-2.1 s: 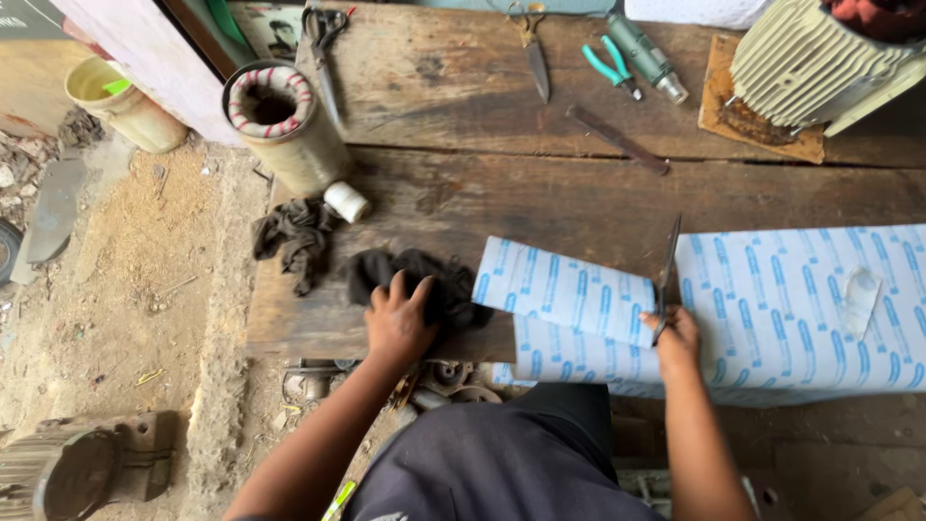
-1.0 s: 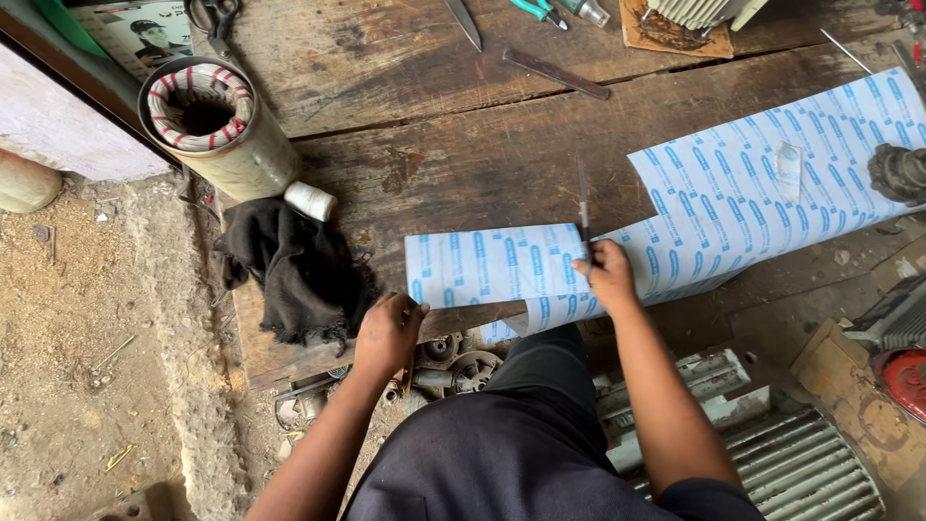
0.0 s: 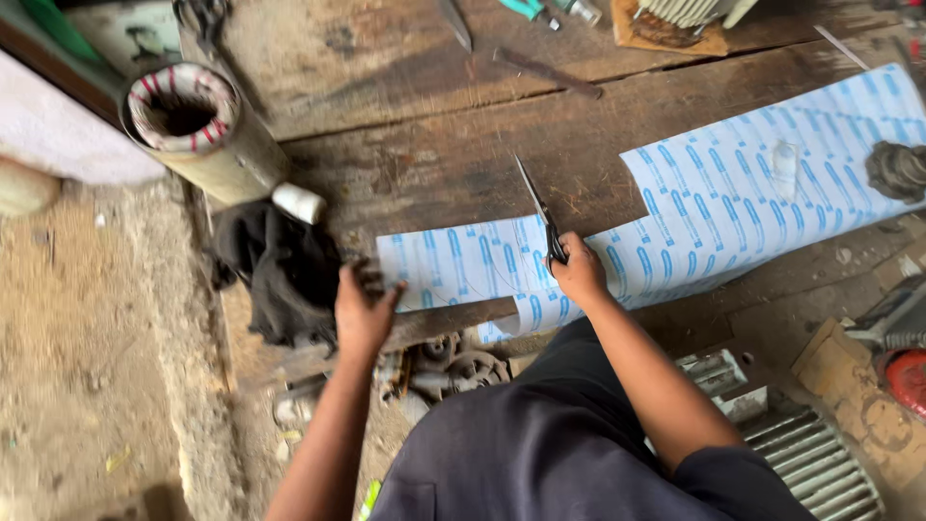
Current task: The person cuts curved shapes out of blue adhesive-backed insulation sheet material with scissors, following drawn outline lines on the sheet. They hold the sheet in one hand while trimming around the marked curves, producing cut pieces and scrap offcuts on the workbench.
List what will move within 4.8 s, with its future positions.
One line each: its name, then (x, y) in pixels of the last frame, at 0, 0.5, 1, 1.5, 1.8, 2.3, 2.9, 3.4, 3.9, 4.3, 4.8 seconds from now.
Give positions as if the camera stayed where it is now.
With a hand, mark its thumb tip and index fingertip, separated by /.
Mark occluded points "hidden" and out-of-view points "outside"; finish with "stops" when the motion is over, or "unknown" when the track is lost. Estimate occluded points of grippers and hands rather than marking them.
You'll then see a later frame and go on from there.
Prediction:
large black-handled scissors: (544, 217) (571, 226) (575, 273) (559, 171) (569, 172) (576, 145) (523, 183) (535, 260) (515, 272) (508, 270) (507, 265)
small blue-printed insulation sheet with drawn curves: (463, 263) (473, 266) (464, 269) (454, 286) (456, 287) (479, 226) (464, 288) (388, 278) (364, 274) stops
left hand: (406, 284)/(370, 259) (472, 327)/(461, 339) (457, 276)/(450, 237) (427, 276)/(459, 247) (426, 273)/(448, 233) (506, 265)/(515, 265) (553, 312)/(535, 286) (471, 245)/(473, 242) (470, 243)/(473, 235) stops
right hand: (533, 248)/(551, 233) (551, 252)/(560, 242) (559, 314)/(569, 308) (546, 242)/(555, 216) (552, 246)/(562, 225) (554, 236)/(556, 204) (538, 259)/(535, 224) (555, 305)/(527, 306) (528, 334)/(507, 310) (519, 334)/(504, 308) (516, 330)/(503, 306)

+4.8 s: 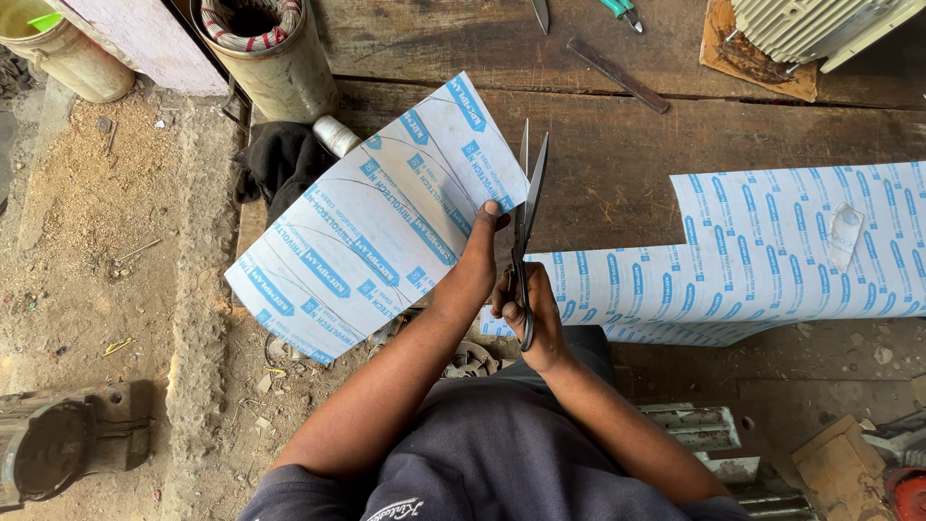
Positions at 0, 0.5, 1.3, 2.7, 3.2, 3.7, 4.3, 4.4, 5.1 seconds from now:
large black-handled scissors: (521, 243) (524, 244) (527, 241) (531, 241) (533, 243) (536, 243) (535, 246) (542, 248) (546, 244)
small blue-printed insulation sheet with drawn curves: (379, 217) (384, 213) (381, 208) (365, 189) (370, 182) (352, 180) (352, 174) (358, 180) (367, 198)
left hand: (493, 209)/(496, 207) (493, 208)/(495, 206) (498, 204)/(498, 198) (492, 206)/(502, 200) (492, 202)/(505, 201) (492, 203)/(510, 206) (485, 204)/(494, 196) (490, 214)/(499, 211) (505, 232)/(520, 240)
right hand: (512, 308)/(506, 286) (512, 308)/(508, 284) (512, 302)/(516, 285) (512, 309)/(524, 292) (515, 313)/(526, 293) (518, 317)/(532, 297) (516, 319)/(531, 299) (523, 316)/(537, 298) (536, 314)/(537, 286)

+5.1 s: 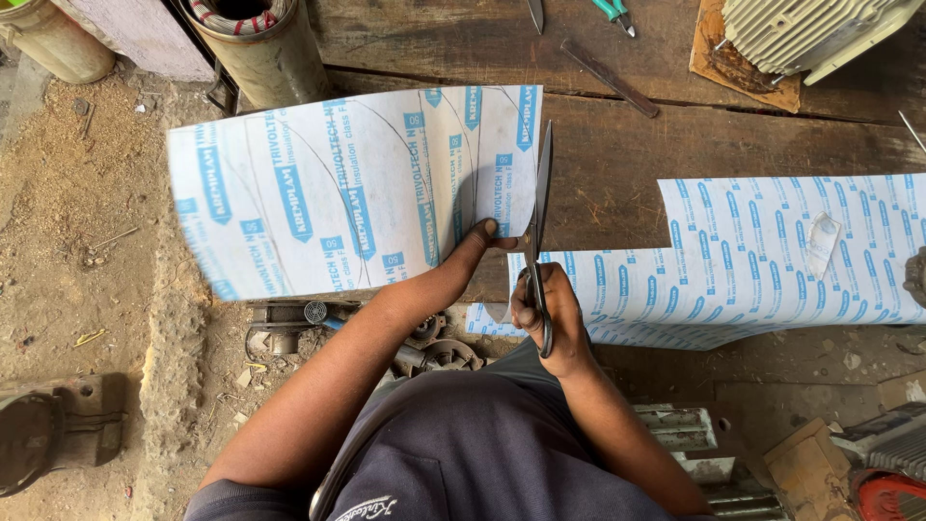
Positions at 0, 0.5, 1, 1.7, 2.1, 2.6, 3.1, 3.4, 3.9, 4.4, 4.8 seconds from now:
small blue-printed insulation sheet with drawn curves: (356, 191) (348, 190) (348, 191) (368, 191) (387, 193) (368, 163) (378, 162) (365, 157) (364, 157) (378, 156) (366, 143)
left hand: (495, 230)/(510, 239) (488, 225)/(500, 225) (489, 226)/(501, 226) (495, 249)/(507, 252) (496, 251)/(506, 254) (481, 243)/(487, 232) (477, 242)/(483, 235) (472, 244)/(477, 238) (460, 247)/(471, 229) (457, 245)/(467, 230) (454, 245)/(463, 231)
right hand: (524, 313)/(525, 285) (516, 304)/(525, 286) (514, 306)/(526, 289) (530, 315)/(533, 279) (532, 305)/(531, 276) (526, 300)/(534, 277) (525, 294)/(531, 276) (522, 295)/(531, 275) (523, 300)/(532, 283) (518, 290)/(529, 278) (522, 284)/(531, 267)

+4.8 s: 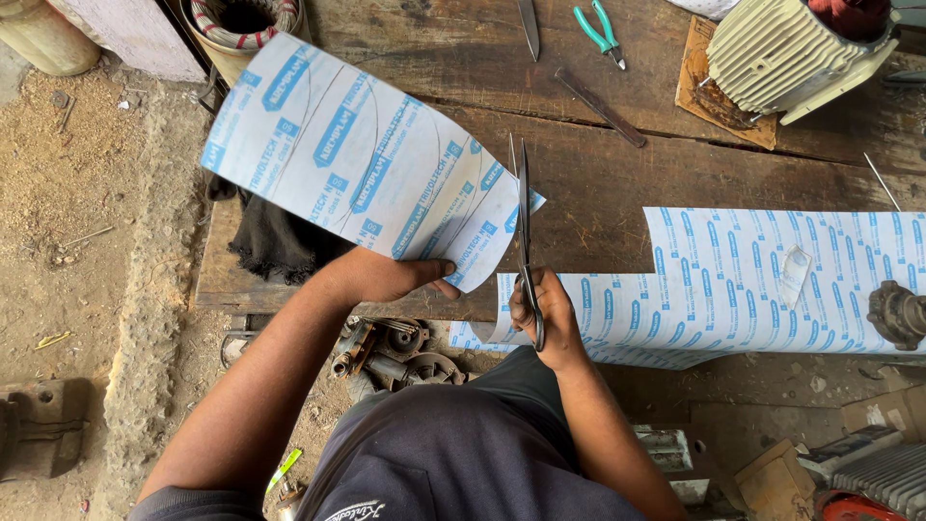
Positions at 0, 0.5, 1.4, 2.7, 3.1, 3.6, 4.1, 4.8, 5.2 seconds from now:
large black-handled scissors: (524, 249) (522, 246) (539, 231) (535, 247) (535, 253) (537, 255) (537, 258) (608, 204) (579, 195)
small blue-printed insulation sheet with drawn curves: (365, 162) (375, 165) (361, 151) (318, 134) (380, 170) (334, 134) (363, 154) (399, 174) (467, 246)
left hand: (448, 267)/(457, 252) (445, 264)/(453, 259) (450, 249)/(459, 237) (435, 268)/(439, 259) (440, 273)/(442, 269) (442, 273)/(440, 270) (445, 273)/(444, 275) (463, 306)/(472, 282) (477, 368)/(478, 283)
right hand: (513, 306)/(521, 289) (513, 301)/(516, 289) (528, 286)/(525, 277) (530, 335)/(521, 294) (529, 339)/(521, 299) (526, 339)/(523, 299) (528, 341)/(523, 303) (546, 276)/(562, 247) (527, 277)/(554, 247)

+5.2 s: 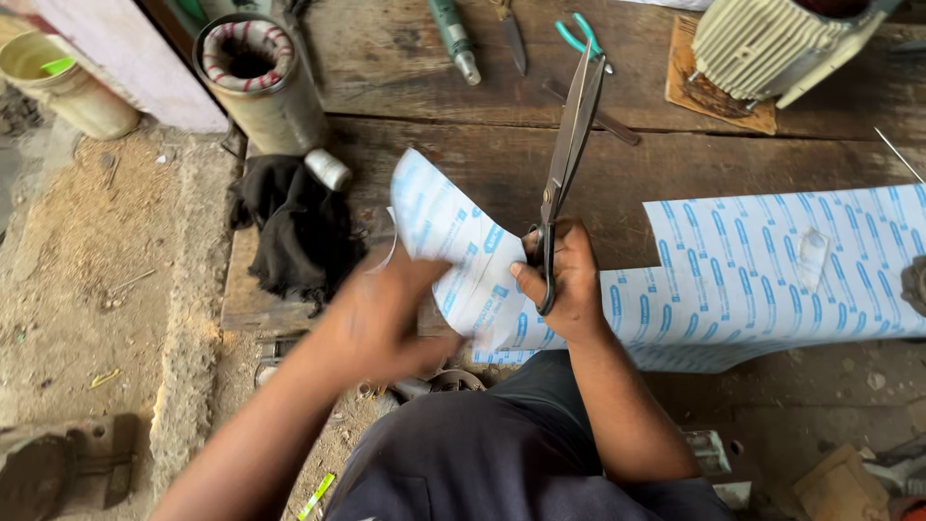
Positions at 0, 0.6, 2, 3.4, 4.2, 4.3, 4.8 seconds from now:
large black-handled scissors: (557, 188) (580, 200) (464, 225) (469, 223) (454, 224) stops
small blue-printed insulation sheet with drawn curves: (456, 246) (446, 204) (352, 151) (339, 148) (338, 153) stops
left hand: (465, 354)/(462, 275) (477, 352)/(489, 323) (437, 192)/(444, 179) (453, 202)/(471, 209) (438, 198)/(450, 201) (434, 197)/(446, 200) (430, 197)/(440, 198)
right hand: (516, 271)/(538, 239) (505, 261)/(542, 229) (465, 327)/(445, 279) (453, 324)/(446, 259) (445, 296)/(438, 279) stops

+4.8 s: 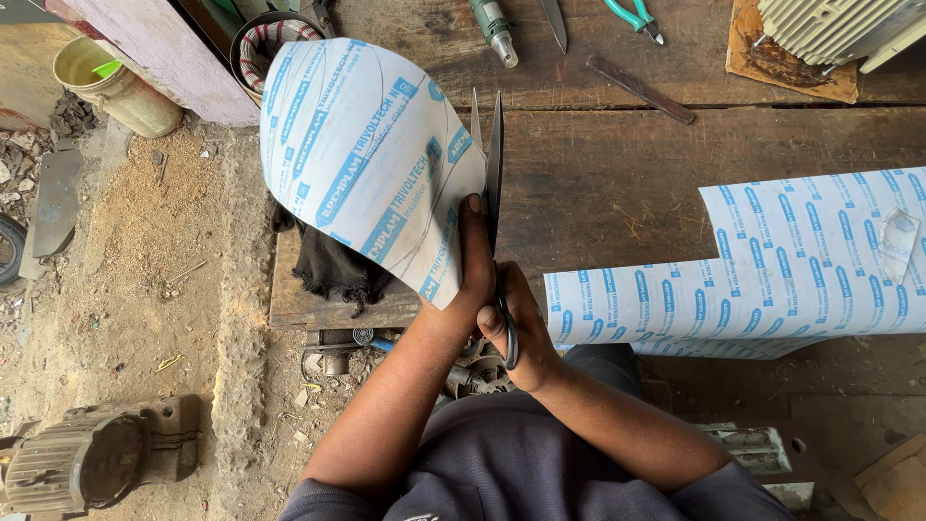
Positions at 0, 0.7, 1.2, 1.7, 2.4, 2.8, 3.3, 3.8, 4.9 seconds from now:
large black-handled scissors: (492, 232) (494, 232) (494, 235) (495, 236) (503, 250) (508, 253) (512, 253) (516, 256) (548, 250)
small blue-printed insulation sheet with drawn curves: (373, 162) (373, 169) (345, 156) (358, 164) (380, 159) (392, 168) (396, 175) (388, 173) (400, 172)
left hand: (475, 204)/(485, 204) (480, 210)/(491, 213) (479, 215)/(493, 220) (480, 214)/(495, 224) (478, 225)/(486, 205) (472, 224)/(461, 196) (476, 228)/(461, 198) (468, 234)/(460, 207) (481, 257)/(475, 228)
right hand: (488, 312)/(478, 292) (488, 320)/(479, 287) (484, 323)/(480, 296) (485, 324)/(482, 296) (497, 333)/(498, 303) (497, 336)/(501, 308) (500, 336)/(509, 305) (505, 351)/(517, 308) (518, 333)/(526, 310)

